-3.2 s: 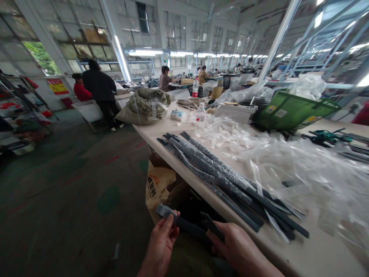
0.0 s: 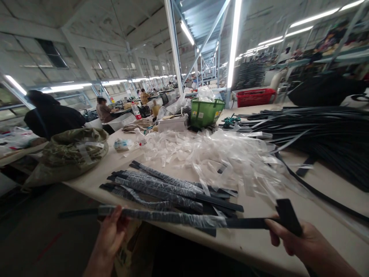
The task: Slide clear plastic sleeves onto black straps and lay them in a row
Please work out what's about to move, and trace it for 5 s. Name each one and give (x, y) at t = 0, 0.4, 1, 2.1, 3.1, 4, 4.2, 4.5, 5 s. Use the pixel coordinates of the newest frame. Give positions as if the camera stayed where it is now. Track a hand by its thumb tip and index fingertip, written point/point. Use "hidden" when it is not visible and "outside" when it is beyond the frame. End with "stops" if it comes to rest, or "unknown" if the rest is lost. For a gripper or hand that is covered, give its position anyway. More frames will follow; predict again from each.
black strap: (167, 218) (174, 184) (177, 184) hidden hidden hidden hidden hidden hidden
clear plastic sleeve: (163, 217) (168, 181) (167, 179) hidden hidden hidden hidden hidden hidden
black strap: (289, 218) (236, 184) (246, 191) hidden (172, 234) outside outside outside (157, 266)
clear plastic sleeve: hidden hidden hidden (187, 248) (50, 261) outside outside outside outside
left hand: (124, 208)/(120, 208) (140, 167)/(132, 165) (204, 180)/(201, 181) outside/(196, 275) unknown
right hand: (264, 219)/(275, 241) (225, 190)/(230, 202) (234, 193)/(230, 193) unknown

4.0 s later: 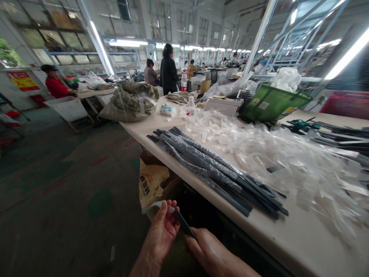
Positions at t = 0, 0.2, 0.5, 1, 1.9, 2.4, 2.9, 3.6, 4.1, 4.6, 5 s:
black strap: (185, 225) (185, 224) (185, 223) (198, 209) (193, 226) (194, 223) (194, 222) (201, 206) (201, 207) (198, 215) (193, 220)
clear plastic sleeve: (164, 206) (163, 208) (171, 207) (169, 217) (161, 202) (168, 203) (167, 202) (172, 205) (169, 210) (172, 205) (172, 206)
left hand: (166, 204)/(168, 203) (166, 203)/(169, 201) (170, 204)/(176, 203) (182, 213)/(187, 209) (166, 197)/(166, 203) (169, 202)/(170, 201) (168, 201)/(170, 199) (175, 205)/(179, 206) (175, 209)/(179, 207) (172, 202)/(174, 202) (171, 202)/(172, 201)
right hand: (185, 239)/(189, 251) (186, 236)/(190, 250) (185, 235)/(189, 250) (189, 215)/(187, 226) (185, 240)/(197, 264) (185, 237)/(195, 261) (188, 239)/(197, 259) (187, 215)/(188, 222) (194, 226)/(192, 226) (190, 226)/(194, 236) (188, 236)/(191, 244)

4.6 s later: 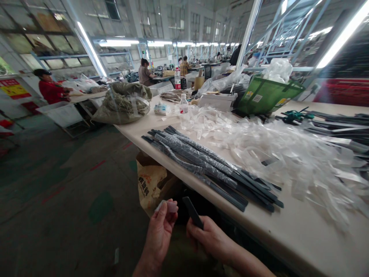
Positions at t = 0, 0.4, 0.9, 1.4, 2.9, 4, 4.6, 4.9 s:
black strap: (194, 214) (189, 220) (186, 222) (184, 227) (164, 226) (167, 228) (166, 227) (168, 225)
clear plastic sleeve: (168, 206) (168, 206) (167, 208) (164, 208) (143, 218) (140, 220) (150, 220) (150, 219)
left hand: (167, 203)/(169, 203) (166, 203)/(168, 202) (167, 204)/(168, 203) (172, 210)/(174, 208) (156, 222)/(162, 219) (154, 225)/(155, 222) (157, 224)/(159, 222) (160, 224)/(162, 221)
right hand: (185, 226)/(190, 236) (184, 236)/(188, 244) (183, 238)/(187, 247) (186, 248)/(187, 257) (183, 229)/(185, 236) (181, 228)/(186, 238) (175, 228)/(181, 240) (177, 227)/(183, 239)

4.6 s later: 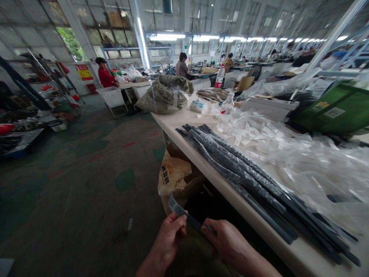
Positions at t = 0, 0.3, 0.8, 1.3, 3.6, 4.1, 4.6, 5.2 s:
black strap: (193, 222) (195, 221) (207, 233) (222, 248) outside (291, 180) (357, 186) (357, 186)
clear plastic sleeve: (179, 209) (179, 208) (187, 215) (199, 223) (299, 266) (257, 172) (272, 161) (272, 161)
left hand: (187, 217)/(186, 215) (190, 218)/(189, 215) (194, 221)/(193, 217) (203, 233)/(202, 228) unknown
right hand: (202, 227)/(207, 242) (204, 227)/(209, 241) (210, 217)/(208, 227) (209, 250)/(202, 242) outside/(327, 228) outside/(368, 248) outside outside

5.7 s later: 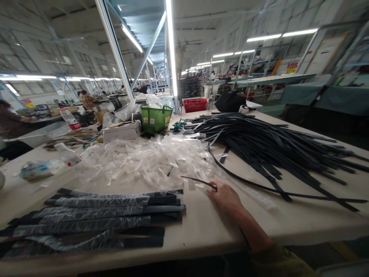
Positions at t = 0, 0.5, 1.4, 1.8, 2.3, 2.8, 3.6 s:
bunch of black straps: (212, 187) (236, 196) (266, 200) (220, 205) (209, 203) stops
clear plastic sleeve: hidden (211, 196) (202, 217) (207, 226) (206, 234) (203, 227) (202, 224)
right hand: (210, 189)/(209, 185) (220, 198)/(221, 202) (245, 199)/(242, 194) (211, 215)/(209, 226) (205, 222)/(208, 227) stops

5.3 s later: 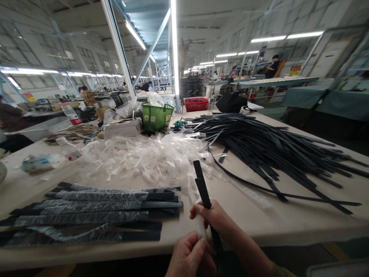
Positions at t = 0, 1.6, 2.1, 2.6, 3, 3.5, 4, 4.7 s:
bunch of black straps: (205, 199) hidden outside outside outside outside outside outside
clear plastic sleeve: (199, 219) outside outside outside outside outside outside outside
left hand: (206, 235)/(209, 249) outside outside outside outside outside outside outside

